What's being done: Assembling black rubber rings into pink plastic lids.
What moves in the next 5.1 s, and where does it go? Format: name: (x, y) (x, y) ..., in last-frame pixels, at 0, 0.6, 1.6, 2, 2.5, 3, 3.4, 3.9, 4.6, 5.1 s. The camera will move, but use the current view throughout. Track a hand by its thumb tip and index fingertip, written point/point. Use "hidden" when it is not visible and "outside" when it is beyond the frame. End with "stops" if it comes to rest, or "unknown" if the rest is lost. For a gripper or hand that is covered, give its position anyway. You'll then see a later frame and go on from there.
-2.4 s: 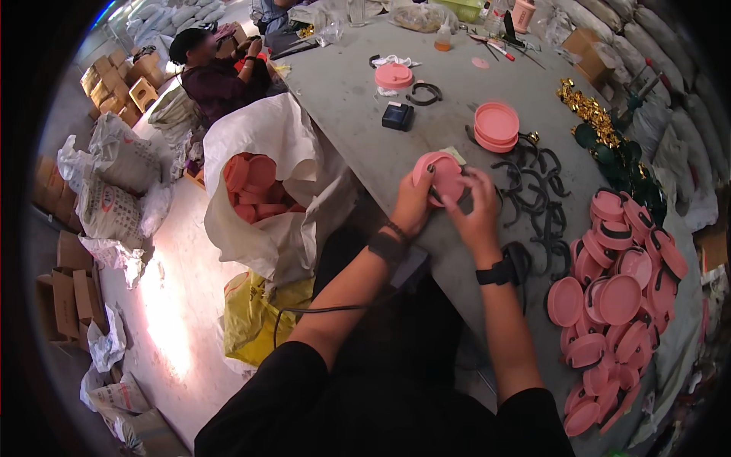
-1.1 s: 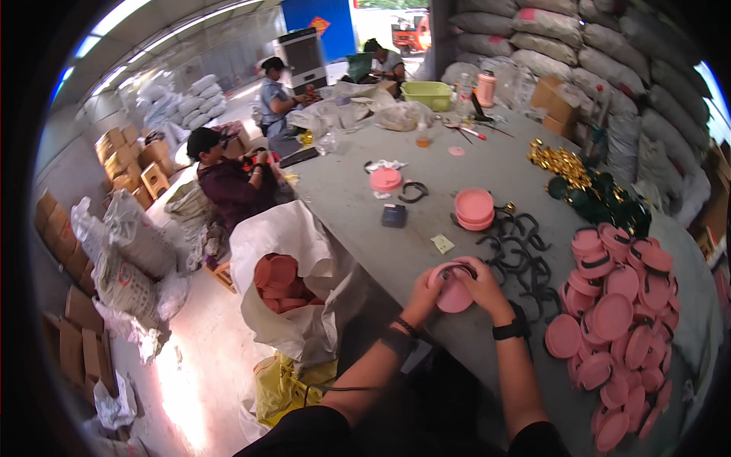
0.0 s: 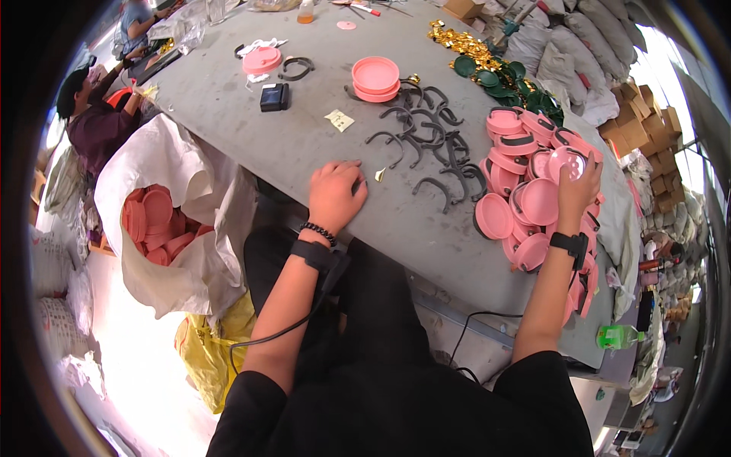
pink plastic lid: (375, 75) (375, 75) (400, 125) (366, 160) (342, 168) (343, 176) (342, 193) (338, 187) (344, 187) (333, 167)
curved black ring piece: hidden (440, 128) hidden hidden hidden (364, 161) (349, 165) (345, 160) (384, 203) (369, 148)
left hand: (361, 185)/(359, 180) (365, 182)/(362, 178) (363, 157)/(347, 139) (350, 151)/(339, 138) (325, 153)/(323, 147) (323, 158)/(325, 149) (336, 167)/(341, 157) (329, 167)/(331, 154) (332, 183)/(323, 152) (319, 166)/(305, 141)
right hand: (567, 167)/(592, 152) (429, 127)/(435, 123) (423, 120)/(411, 110) (402, 130)/(380, 131) (366, 220)/(365, 202) (359, 235)/(354, 214) (349, 227)/(358, 206) (349, 216)/(358, 198) (364, 153)/(357, 142) (360, 166)/(363, 134)

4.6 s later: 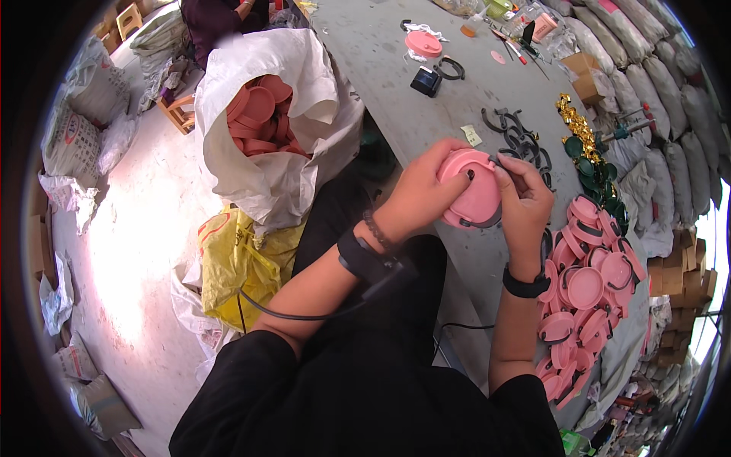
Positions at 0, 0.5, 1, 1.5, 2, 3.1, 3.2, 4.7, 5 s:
pink plastic lid: (471, 187) (467, 168) (469, 175) (474, 170) (470, 172) (481, 200) (489, 204) (568, 231) (568, 231)
pink plastic lid: hidden hidden hidden hidden hidden (464, 185) (470, 188) (470, 200) (463, 201)
curved black ring piece: (492, 218) (501, 171) (489, 183) (491, 182) (494, 182) (494, 197) (503, 203) (564, 232) (564, 232)
left hand: (465, 179)/(467, 152) (459, 159)/(456, 134) (472, 183)/(479, 161) (477, 179)/(483, 155) (474, 185)/(477, 162) (478, 167)/(479, 153) (474, 162)/(475, 151) (467, 219)/(477, 191) (466, 226)/(470, 191)
right hand: (499, 172)/(498, 160) (488, 179)/(500, 157) (491, 183)/(491, 168) (503, 180)/(508, 170) (493, 165)/(497, 175) (490, 211)/(519, 172) (498, 214)/(523, 175) (492, 198)/(496, 184) (495, 205)/(501, 195)

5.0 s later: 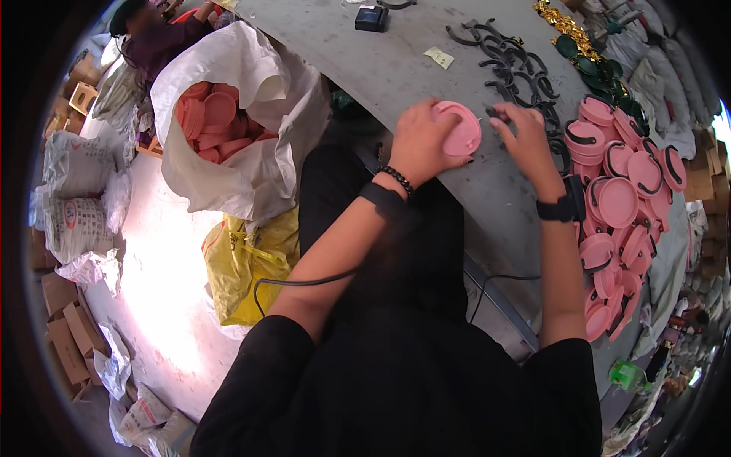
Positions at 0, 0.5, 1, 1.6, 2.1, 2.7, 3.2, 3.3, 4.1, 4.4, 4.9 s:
pink plastic lid: (456, 129) (477, 137) (475, 138) (479, 142) (478, 141) (477, 144) (480, 144) (484, 151) (464, 149) stops
curved black ring piece: (498, 114) (495, 161) (490, 159) (509, 139) (502, 154) (501, 151) (496, 139) (494, 141) (486, 158) (491, 155) (444, 162)
left hand: (466, 156)/(459, 117) (469, 168)/(468, 134) (470, 168)/(464, 135) (468, 162)/(461, 143) (467, 160)/(462, 141) (466, 161)/(461, 143) (479, 168)/(471, 142) (487, 168)/(478, 141) (455, 137)/(459, 116) (438, 133)/(447, 114) (459, 172)/(462, 121)
right hand: (494, 125)/(497, 112) (478, 159)/(485, 155) (477, 161)/(483, 153) (495, 136)/(501, 129) (495, 123)/(494, 120) (500, 137)/(492, 121) (495, 138)/(490, 124) (499, 138)/(491, 125) (484, 155)/(486, 134) (494, 156)/(496, 139) (504, 158)/(512, 143)

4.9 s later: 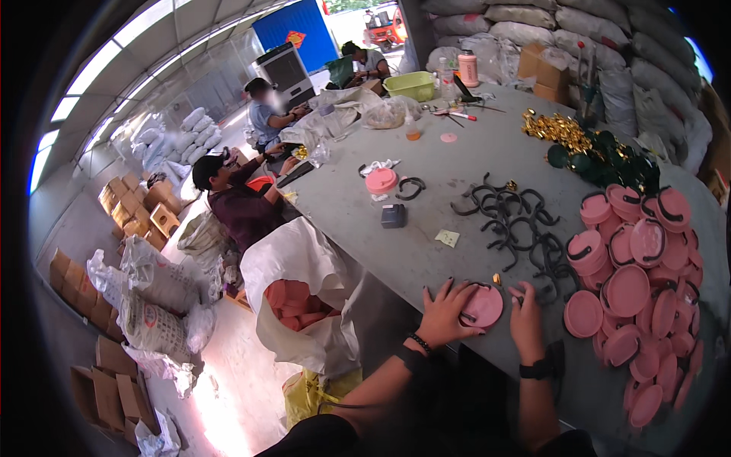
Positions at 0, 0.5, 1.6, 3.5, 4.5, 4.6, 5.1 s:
pink plastic lid: (480, 306) (577, 230) (608, 218) stops
curved black ring piece: (468, 320) (574, 230) (596, 218) stops
curved black ring piece: hidden hidden hidden (532, 289) (523, 291) (521, 291) (515, 293)
left hand: (477, 326)/(470, 284) (575, 249)/(576, 205) (539, 245)/(540, 224) (320, 266)/(326, 265) (313, 302)/(306, 292) (314, 311)/(306, 300) (287, 303)/(293, 294)
right hand: (514, 300)/(518, 284) (497, 296)/(504, 280) (500, 300)/(503, 293) (520, 285)/(523, 284) (515, 287)/(518, 285) (512, 288)/(516, 286) (506, 288)/(509, 286)

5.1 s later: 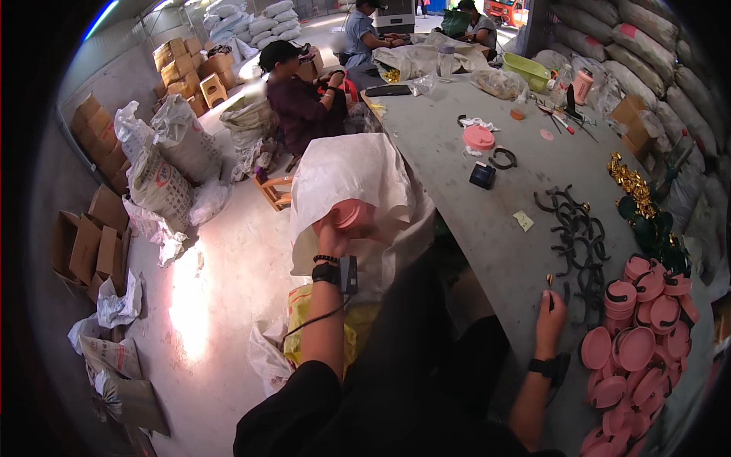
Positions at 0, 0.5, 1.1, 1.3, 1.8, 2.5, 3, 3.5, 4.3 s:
pink plastic lid: (351, 215) (362, 236) (510, 250) (509, 254) (515, 254) (510, 292) (521, 287) (529, 307) (532, 297)
pink plastic lid: (361, 224) (366, 246) (510, 261) (516, 277) (515, 281) (514, 209) stops
curved black ring piece: (551, 302) (540, 304) (540, 305) (539, 301) (539, 304) (557, 275) (541, 312) (553, 311) (533, 311)
left hand: (333, 210)/(341, 203) (357, 239)/(357, 228) (499, 276)/(515, 243) (507, 301)/(524, 269) (510, 274)/(512, 249) (499, 315)/(516, 288) (511, 320)/(521, 293) (515, 317)/(524, 287) (517, 318)/(524, 300)
right hand: (547, 293)/(548, 293) (536, 296)/(538, 296) (536, 297)/(534, 299) (533, 293)/(530, 294) (531, 295)/(529, 296) (547, 267)/(550, 264) (520, 314)/(531, 312) (535, 305)/(545, 309) (519, 310)/(528, 307)

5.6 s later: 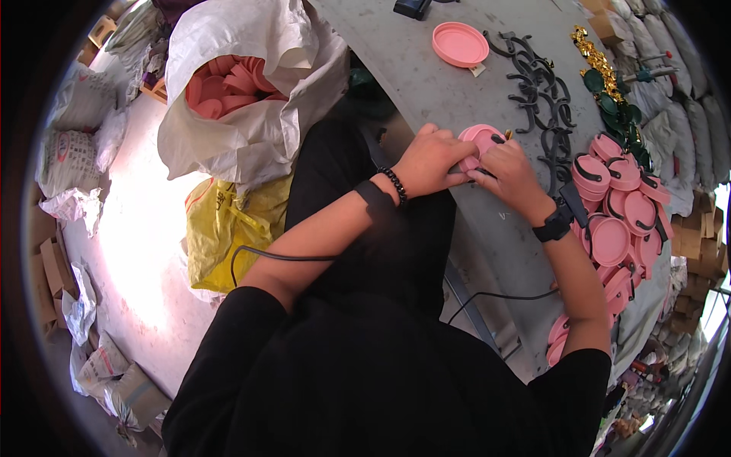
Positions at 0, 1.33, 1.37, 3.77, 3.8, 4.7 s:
pink plastic lid: (482, 151) (484, 155) (484, 156) (546, 141) (578, 150) hidden
curved black ring piece: (496, 154) (495, 178) (494, 178) (540, 121) (574, 131) hidden
left hand: (465, 177)/(473, 161) (472, 182)/(475, 160) (471, 182)/(475, 161) (447, 114)/(451, 106) (445, 109)/(450, 99) (378, 116)/(385, 108)
right hand: (474, 177)/(483, 168) (511, 146)/(511, 144) (512, 144)/(511, 140) (521, 152)/(576, 149) (549, 151)/(604, 157) (539, 150)/(542, 136)

